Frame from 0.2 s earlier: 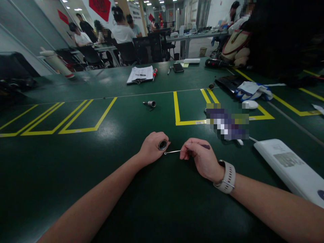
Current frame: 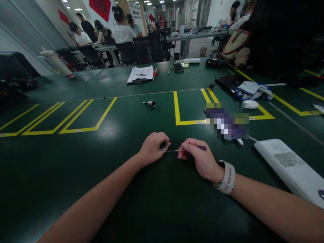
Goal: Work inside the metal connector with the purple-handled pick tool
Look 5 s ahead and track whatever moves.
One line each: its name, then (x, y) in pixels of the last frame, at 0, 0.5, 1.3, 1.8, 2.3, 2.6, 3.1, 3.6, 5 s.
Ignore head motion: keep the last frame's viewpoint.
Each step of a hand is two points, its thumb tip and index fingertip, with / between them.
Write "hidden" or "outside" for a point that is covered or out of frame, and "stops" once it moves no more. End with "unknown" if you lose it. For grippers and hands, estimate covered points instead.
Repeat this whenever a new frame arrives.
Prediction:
purple-handled pick tool: (187, 149) (185, 152) (185, 149) (183, 152) (184, 148) (185, 151) (186, 150) (182, 147) (182, 145)
right hand: (182, 144)/(180, 153) (178, 148)/(172, 154) (179, 146)/(172, 151) (176, 151)/(170, 151) (179, 148)/(171, 147) (178, 149)/(171, 151) (180, 147)/(173, 150) (181, 143)/(174, 147) (183, 140)/(178, 146)

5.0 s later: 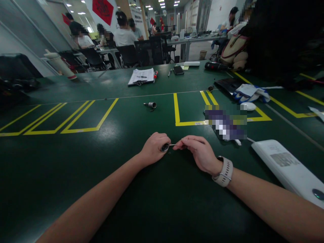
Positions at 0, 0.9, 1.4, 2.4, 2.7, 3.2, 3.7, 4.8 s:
purple-handled pick tool: (181, 144) (185, 145) (184, 148) (185, 146) (181, 144) (184, 146) (181, 145) (192, 140)
right hand: (183, 140)/(177, 146) (185, 140)/(180, 148) (176, 148)/(170, 151) (181, 141)/(174, 147) (180, 140)/(174, 146) (181, 141)/(174, 147) (182, 139)/(178, 148) (189, 134)/(187, 143)

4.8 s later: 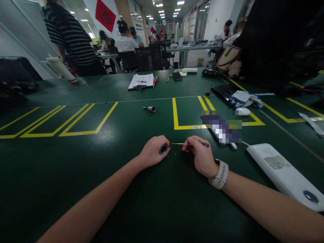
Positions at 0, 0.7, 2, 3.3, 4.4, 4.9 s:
purple-handled pick tool: (190, 144) (190, 145) (191, 140) (191, 141) (200, 148) (202, 158)
cylindrical metal connector: (163, 149) (162, 147) (129, 125) (126, 123) stops
dark cylindrical metal connector: (208, 94) (208, 94) (208, 94) (208, 94) hidden (178, 135)
left hand: (169, 150)/(168, 149) (170, 150)/(168, 148) (136, 121)/(135, 124) (171, 122)/(171, 121) (207, 99)/(207, 99) (173, 138)/(182, 134)
right hand: (187, 138)/(185, 146) (187, 139)/(186, 146) (191, 133)/(189, 139) (188, 134)/(186, 141) (197, 141)/(195, 151) (197, 149)/(200, 161)

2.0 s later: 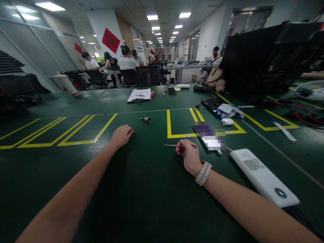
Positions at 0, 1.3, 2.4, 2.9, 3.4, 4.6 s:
purple-handled pick tool: (181, 146) (180, 147) (189, 154) (190, 162) (183, 156) (172, 165)
dark cylindrical metal connector: (198, 107) (198, 107) hidden (170, 143) (158, 159) (152, 161)
left hand: (134, 131)/(132, 133) (164, 131)/(165, 130) (197, 111)/(197, 111) (166, 146)/(174, 142) (162, 163)/(161, 156) (162, 161)/(157, 163)
right hand: (180, 140)/(179, 146) (178, 141)/(176, 147) (186, 148)/(184, 156) (186, 154)/(188, 164) (182, 149)/(183, 159) (170, 164)/(165, 168)

